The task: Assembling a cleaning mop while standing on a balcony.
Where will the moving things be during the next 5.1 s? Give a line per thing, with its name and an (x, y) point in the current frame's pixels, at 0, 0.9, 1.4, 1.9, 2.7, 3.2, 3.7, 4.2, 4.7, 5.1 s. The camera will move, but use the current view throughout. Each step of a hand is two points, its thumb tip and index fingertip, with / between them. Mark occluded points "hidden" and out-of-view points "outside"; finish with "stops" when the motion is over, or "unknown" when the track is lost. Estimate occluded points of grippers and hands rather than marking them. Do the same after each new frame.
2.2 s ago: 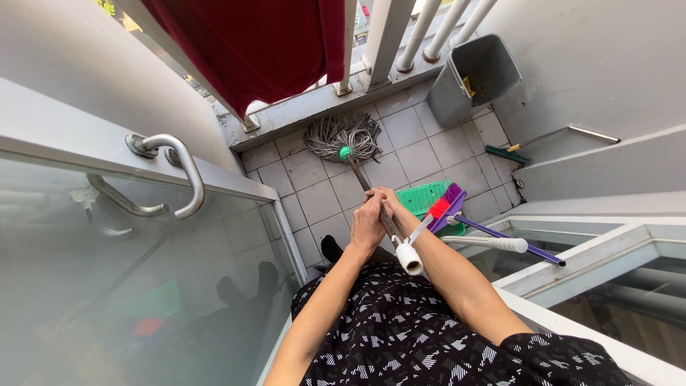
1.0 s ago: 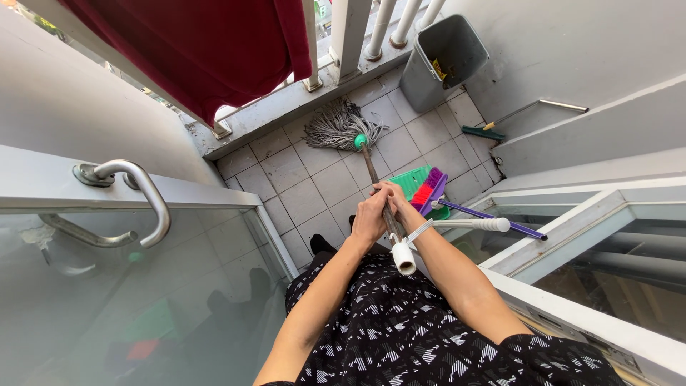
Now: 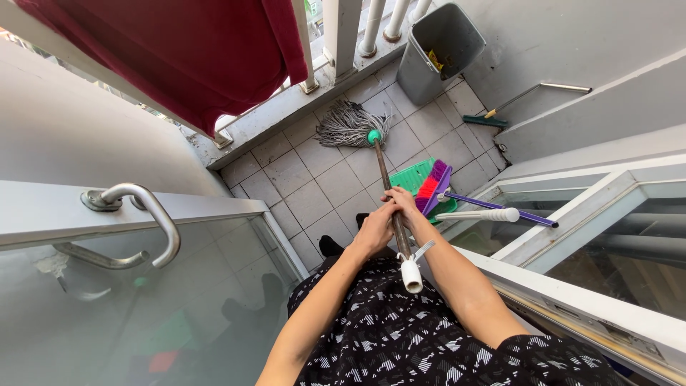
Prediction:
string mop with wooden handle: (384, 174) (382, 172) (383, 167) (376, 166) (376, 154) (377, 142) (379, 128) (382, 118) stops
left hand: (394, 224)/(400, 208) (392, 200)/(392, 202) (390, 198)/(392, 199) (377, 194)/(382, 196) (377, 180)/(382, 184) (377, 170)/(381, 166) (383, 159)/(383, 162) (385, 155)/(385, 155) (388, 152)/(390, 153) (383, 156)/(388, 159)
right hand: (386, 190)/(388, 187) (386, 188)/(382, 191) (391, 192)/(386, 195) (379, 192)/(378, 186) (377, 177)/(371, 174) (378, 161)/(377, 158) (378, 149)/(377, 146) (380, 145)/(377, 143) (382, 144)/(382, 139) (377, 148)/(377, 146)

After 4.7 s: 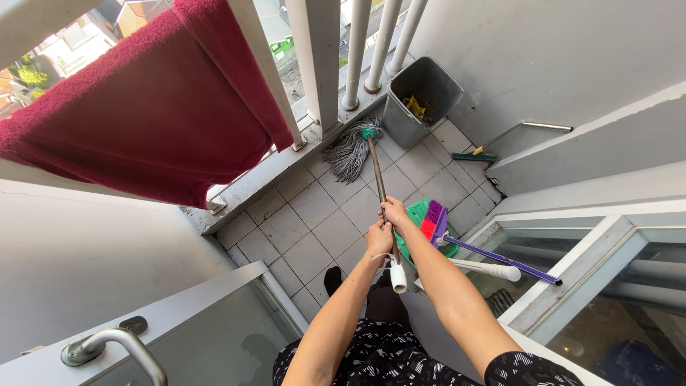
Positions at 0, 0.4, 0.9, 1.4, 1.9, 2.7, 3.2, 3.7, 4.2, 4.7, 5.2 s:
string mop with wooden handle: (378, 177) (377, 182) (380, 186) (382, 191) (385, 199) (400, 217) (416, 226) (420, 226) (426, 224) (428, 222) (437, 218)
left hand: (390, 221)/(392, 220) (385, 225)/(391, 226) (386, 235)/(385, 230) (384, 242)/(382, 238) (385, 248)/(384, 249) (399, 266)/(393, 270) (410, 272)/(406, 273) (415, 272)/(410, 273) (419, 269)/(417, 274) (421, 265)/(418, 270) (429, 260)/(426, 263)
right hand: (382, 203)/(382, 196) (378, 210)/(377, 207) (379, 218)/(379, 212) (378, 225)/(377, 220) (378, 228)/(377, 229) (390, 245)/(389, 245) (403, 251)/(401, 252) (406, 251)/(410, 248) (410, 251)/(415, 248) (414, 248)/(418, 244) (421, 244)/(419, 240)

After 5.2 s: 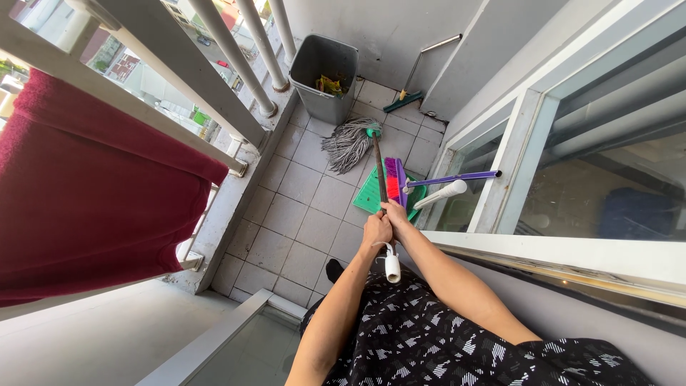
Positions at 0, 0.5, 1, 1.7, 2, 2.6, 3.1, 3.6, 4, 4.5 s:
string mop with wooden handle: (381, 173) (383, 164) (383, 153) (383, 143) (383, 138) (383, 141) (383, 156) (384, 176) (381, 193) (373, 208)
left hand: (386, 213)/(387, 217) (390, 203)/(392, 207) (391, 193)/(395, 196) (391, 183)/(395, 187) (393, 178)/(396, 182) (394, 184)/(396, 184) (395, 202)/(400, 206) (392, 224)/(391, 216) (390, 242)/(394, 240) (384, 263)/(383, 255)
right hand: (381, 202)/(379, 200) (384, 192)/(383, 189) (387, 183)/(384, 181) (386, 176)/(383, 175) (388, 171)/(390, 167) (386, 177)/(383, 175) (388, 194)/(386, 191) (389, 210)/(395, 199) (384, 229)/(392, 215) (378, 247)/(386, 232)

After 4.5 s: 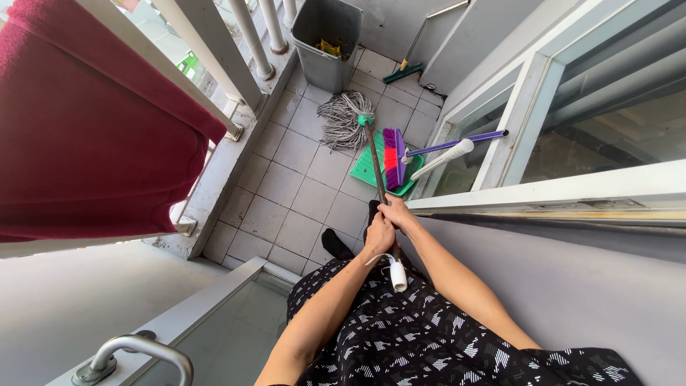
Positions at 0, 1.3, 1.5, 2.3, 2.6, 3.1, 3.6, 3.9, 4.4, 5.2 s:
string mop with wooden handle: (376, 166) (339, 167) (339, 163) (337, 151) (337, 149) (337, 144) (338, 138) (335, 135) (333, 127) (335, 132)
left hand: (387, 217)/(385, 212) (353, 215)/(357, 209) (353, 210)/(357, 204) (353, 200)/(353, 191) (352, 196)/(353, 188) (352, 193)/(350, 187) (350, 187)/(351, 181) (348, 183)/(349, 178) (345, 175)/(345, 170) (351, 178)/(346, 173)
right hand: (379, 207)/(387, 193) (348, 203)/(354, 190) (348, 198)/(355, 187) (348, 189)/(352, 181) (346, 186)/(350, 179) (346, 182)/(348, 176) (345, 176)/(349, 170) (343, 174)/(345, 168) stops

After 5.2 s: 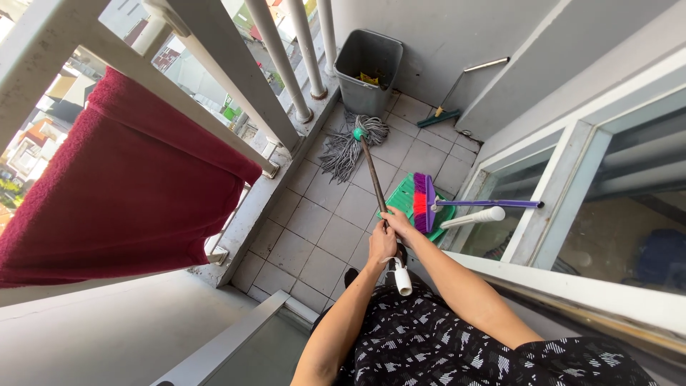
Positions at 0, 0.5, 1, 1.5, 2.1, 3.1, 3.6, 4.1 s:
string mop with wooden handle: (374, 177) (380, 190) (378, 205) (391, 198) (400, 171) (423, 161) (437, 158) (446, 159)
left hand: (388, 226)/(383, 219) (384, 243)/(381, 235) (382, 253)/(390, 251) (416, 256)/(410, 241) (425, 227)/(426, 207) (454, 215)/(456, 193) (467, 216)/(471, 193) (478, 215)/(484, 193)
right hand: (381, 214)/(382, 207) (379, 229)/(383, 220) (391, 238)/(383, 216) (396, 215)/(388, 201) (405, 189)/(397, 182) (421, 184)/(417, 174) (435, 180)/(431, 172) (444, 181)/(441, 172)

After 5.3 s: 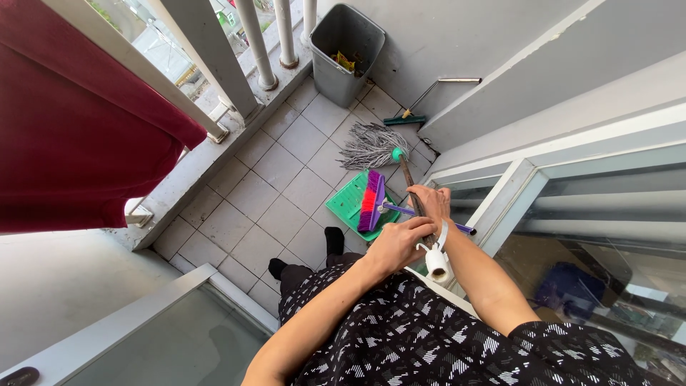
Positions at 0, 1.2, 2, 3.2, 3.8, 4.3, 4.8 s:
string mop with wooden handle: (409, 182) (416, 185) (400, 182) (357, 181) (354, 178) (352, 179) (355, 184)
left hand: (425, 251)/(434, 227) (406, 243)/(413, 231) (382, 229)/(381, 220) (340, 204)/(334, 190) (342, 194)/(336, 180) (340, 190)/(335, 181) (345, 210)/(341, 202)
right hand: (410, 200)/(408, 191) (411, 202)/(408, 196) (391, 198)/(391, 187) (358, 181)/(356, 175) (351, 180)/(349, 175) (351, 184)/(351, 169) (354, 191)/(350, 182)

